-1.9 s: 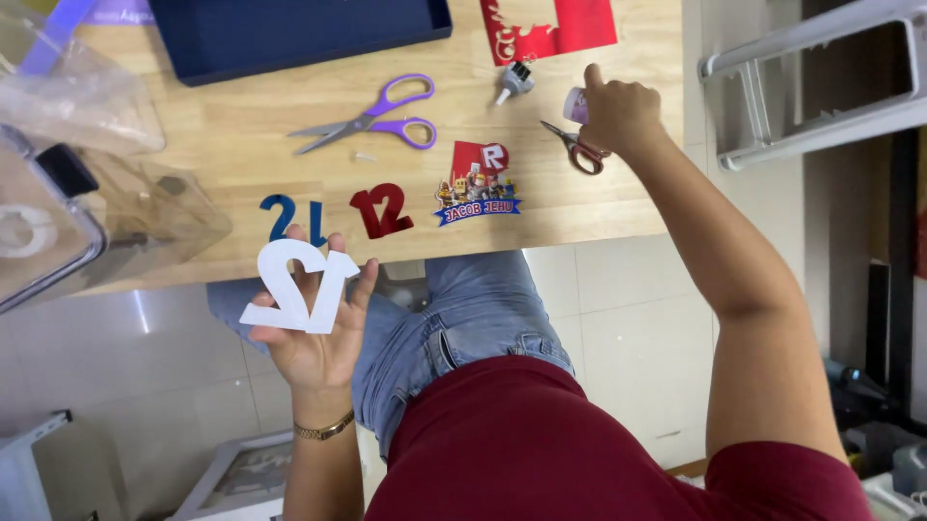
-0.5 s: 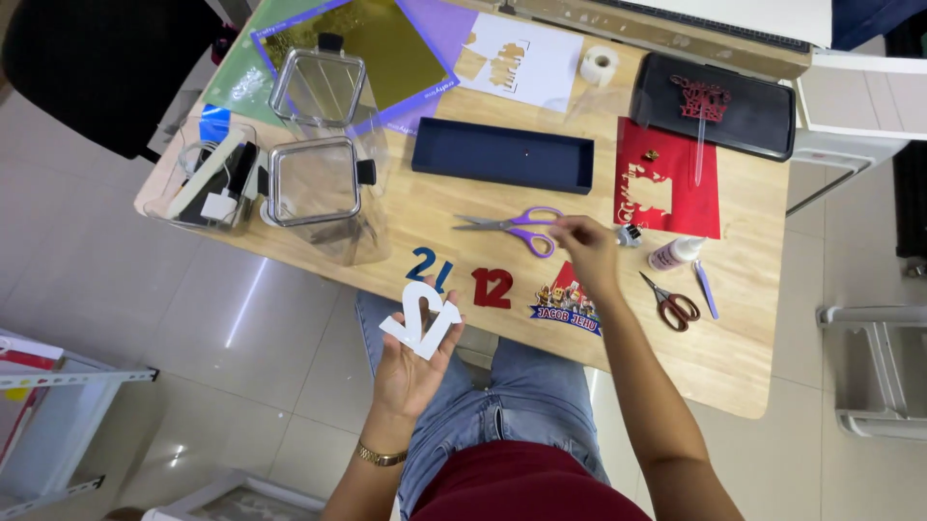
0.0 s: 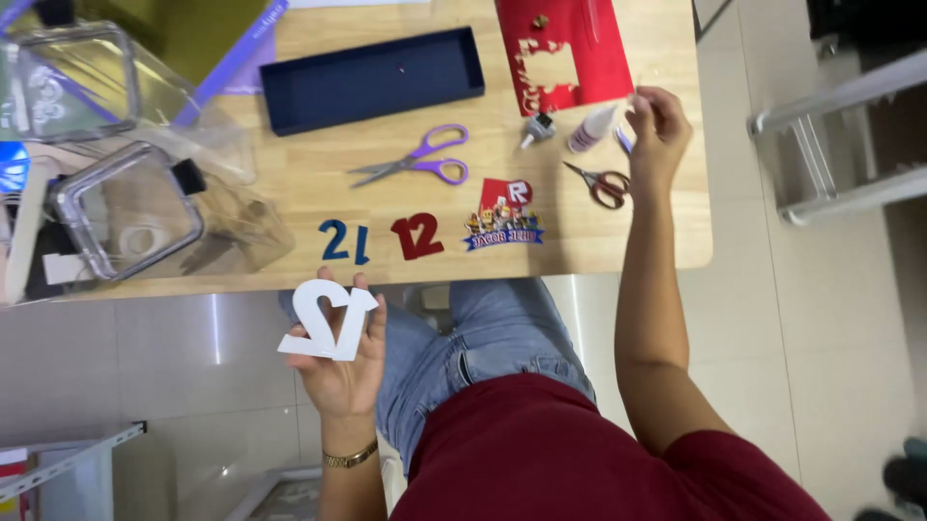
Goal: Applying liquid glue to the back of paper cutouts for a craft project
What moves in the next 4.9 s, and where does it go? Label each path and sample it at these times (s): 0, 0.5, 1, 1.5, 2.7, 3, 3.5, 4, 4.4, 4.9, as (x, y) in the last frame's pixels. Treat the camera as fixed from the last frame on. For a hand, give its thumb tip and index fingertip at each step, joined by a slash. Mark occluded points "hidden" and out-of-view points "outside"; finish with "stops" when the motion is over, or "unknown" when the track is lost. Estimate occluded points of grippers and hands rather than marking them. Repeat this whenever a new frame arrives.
white number 12 paper cutout: (329, 320) (329, 307) (319, 293) (316, 288) (341, 140) (349, 168) (358, 185) (363, 183) (383, 195) (390, 210)
small clear glue bottle cap: (633, 95) (605, 102) (601, 107) hidden hidden hidden hidden hidden hidden hidden
left hand: (295, 362)/(296, 331) (300, 343)/(301, 314) (290, 328)/(293, 299) (288, 318)/(295, 293) (399, 173)/(391, 165) (389, 178)/(384, 189) (390, 186)/(386, 216) (401, 197)/(397, 213) (432, 223)/(402, 180) (416, 245)/(350, 157)
right hand: (638, 97)/(637, 94) (606, 110)/(600, 101) (599, 105)/(602, 111) (656, 110)/(709, 88) (487, 223)/(492, 229) (414, 202)/(416, 189) (413, 206)/(413, 199) (425, 214)/(424, 205) (422, 225)/(427, 214) (427, 240)/(435, 221)

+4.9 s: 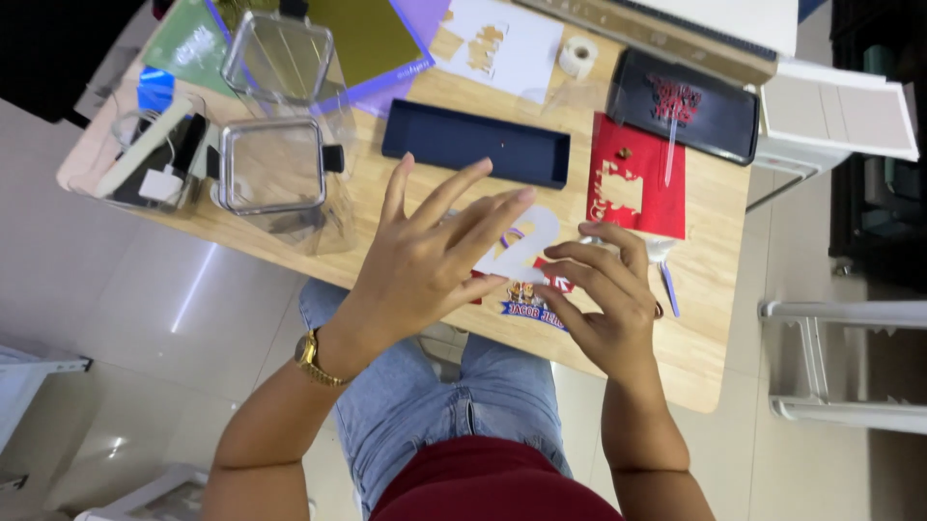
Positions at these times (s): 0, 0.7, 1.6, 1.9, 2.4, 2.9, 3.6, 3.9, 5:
white number 12 paper cutout: (514, 243) (506, 233) (523, 266) (467, 278) stops
left hand: (508, 280)/(524, 191) (491, 263)/(525, 191) (415, 292)/(413, 264) (424, 289)/(430, 268) (456, 291)/(441, 255) (460, 297)/(443, 244) stops
right hand: (533, 277)/(547, 265) (518, 263)/(526, 248) (522, 288)/(529, 279) (478, 298)/(481, 288) stops

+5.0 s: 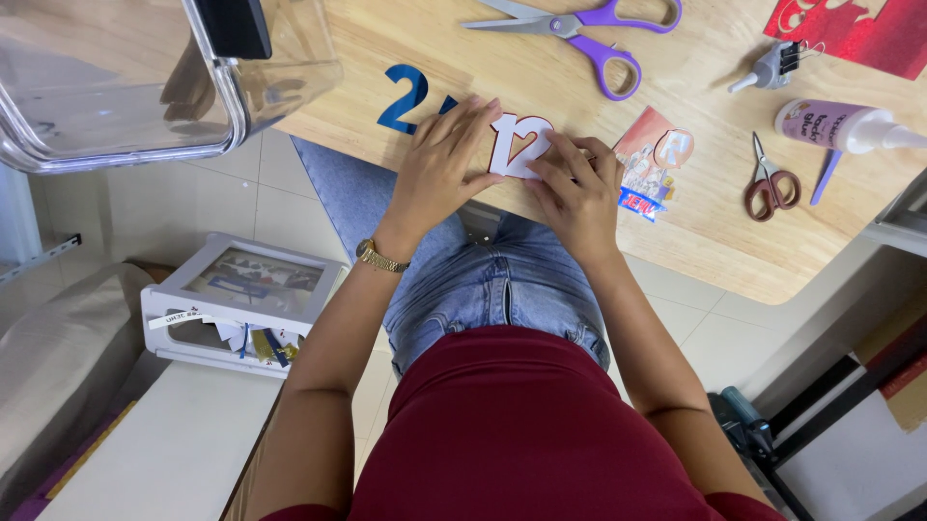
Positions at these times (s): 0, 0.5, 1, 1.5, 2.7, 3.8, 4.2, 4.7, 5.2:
white number 12 paper cutout: (519, 146) (518, 146) (521, 145) (519, 146) (519, 145) (523, 208) (515, 218) (549, 259) (555, 275)
red number 12 paper cutout: (519, 146) (519, 146) (519, 146) (519, 146) (519, 144) (523, 206) (515, 214) (549, 253) (555, 270)
left hand: (509, 177)/(498, 104) (509, 178)/(497, 103) (506, 169)/(506, 111) (507, 145)/(507, 115) (500, 153)/(492, 120) (531, 215)/(517, 219) (507, 242)/(501, 234) (553, 266)/(539, 240) (544, 272)/(547, 276)
right hand: (528, 175)/(532, 166) (529, 175)/(529, 167) (530, 175)/(529, 168) (528, 181)/(528, 171) (518, 178)/(552, 132) (530, 240)/(539, 174) (572, 219)/(575, 190) (563, 260)/(565, 263) (563, 268)/(568, 276)

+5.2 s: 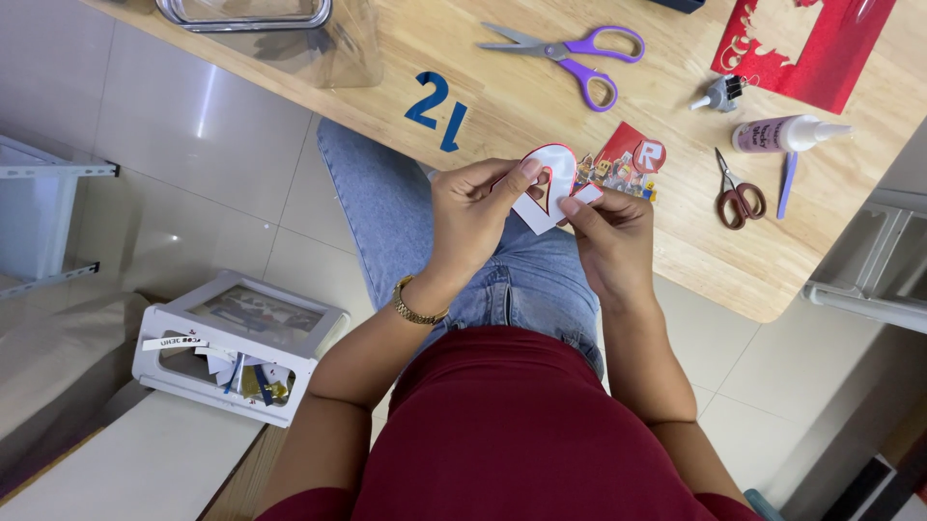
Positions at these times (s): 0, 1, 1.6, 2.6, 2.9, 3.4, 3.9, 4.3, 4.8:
white number 12 paper cutout: (550, 188) (554, 213) (569, 207) (576, 185) (578, 187) (578, 193) (574, 191) (574, 189) (585, 201)
red number 12 paper cutout: (550, 188) (554, 213) (569, 207) (576, 185) (578, 187) (578, 193) (573, 190) (574, 188) (584, 201)
left hand: (541, 161)/(543, 169) (470, 141)/(469, 134) (535, 201)/(506, 133) (528, 196)/(493, 105) (543, 198)/(489, 97) (496, 155)/(490, 185) (574, 214)/(576, 214) (577, 201)/(573, 210) (583, 202)/(584, 183)
right hand: (558, 200)/(563, 207) (601, 209)/(594, 217) (619, 214)/(608, 216) (569, 233)/(567, 243) (570, 233)/(568, 247) (568, 237)/(573, 247) (557, 235)/(563, 245) (588, 216)/(583, 235) (626, 208)/(625, 219)

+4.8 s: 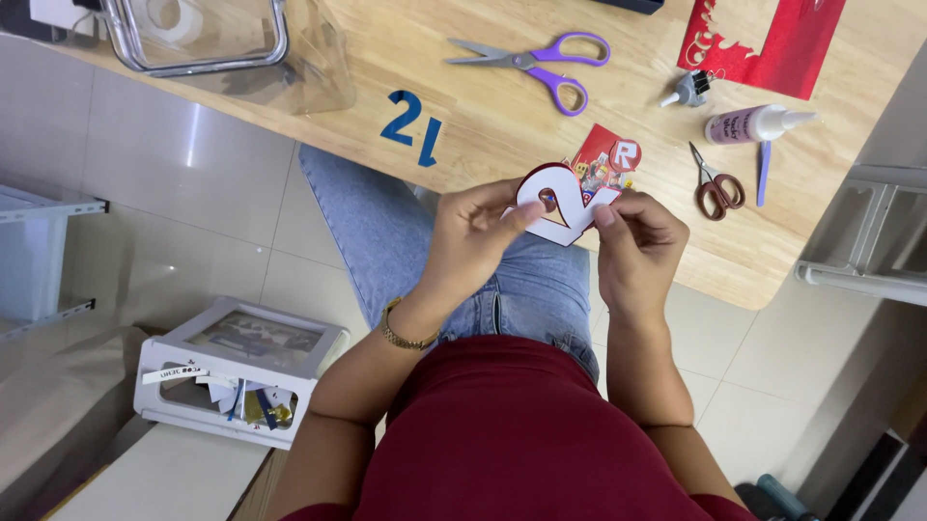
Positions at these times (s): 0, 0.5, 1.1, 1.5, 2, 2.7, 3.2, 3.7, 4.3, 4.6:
white number 12 paper cutout: (558, 204) (549, 225) (545, 214) (530, 204) (533, 207) (540, 217) (532, 207) (532, 205) (517, 211) (531, 209)
red number 12 paper cutout: (558, 204) (549, 225) (545, 214) (530, 204) (533, 207) (540, 217) (532, 207) (532, 205) (517, 211) (531, 209)
left hand: (553, 207)/(553, 187) (544, 209)/(550, 213) (532, 199)/(541, 201) (527, 187)/(530, 199) (524, 191)/(528, 210) (538, 195)/(542, 209) (525, 189)/(528, 199) (547, 211)/(526, 162) (539, 202)/(510, 121) (553, 211)/(521, 121)
right hand: (601, 208)/(601, 218) (553, 194)/(556, 197) (557, 183)/(561, 181) (554, 186)/(552, 178) (550, 212)/(555, 201) (557, 194)/(557, 193) (545, 223)/(549, 217) (576, 200)/(573, 205) (560, 212)/(560, 211) (578, 201)/(578, 205)

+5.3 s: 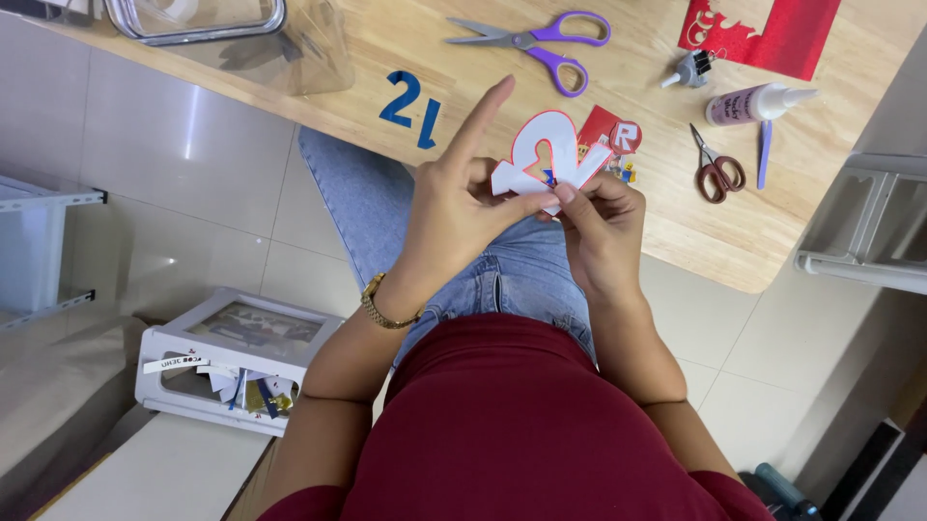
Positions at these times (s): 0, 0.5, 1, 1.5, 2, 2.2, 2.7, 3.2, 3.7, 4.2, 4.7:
white number 12 paper cutout: (549, 162) (567, 156) (565, 154) (560, 168) (569, 181) (561, 189) (481, 234) (491, 222) (432, 158) (481, 135) (544, 166)
red number 12 paper cutout: (549, 162) (567, 156) (565, 154) (560, 168) (569, 181) (561, 189) (481, 234) (491, 222) (432, 158) (483, 136) (544, 166)
small scissors with dark red handles: (714, 168) (714, 168) (714, 168) (714, 168) (714, 168) (714, 168) (714, 168) (714, 168) (712, 155) (707, 164) (694, 254)
left hand: (554, 199)/(499, 79) (474, 139)/(474, 161) (534, 185)/(533, 202) (514, 173)/(528, 170) (532, 186)/(537, 199) (507, 183)/(536, 196) (440, 297)/(474, 166) (459, 232)/(494, 165) (377, 154)/(422, 106) (409, 94)/(514, 43) (473, 127)/(609, 58)
right hand: (560, 188)/(557, 200) (573, 181)/(573, 198) (571, 183)/(569, 200) (564, 196)/(569, 211) (577, 214)/(581, 221) (575, 223)/(581, 225) (506, 241)/(510, 250) (519, 222)/(524, 234) (702, 174)/(709, 160) (714, 179)/(720, 162) (683, 245)/(670, 221)

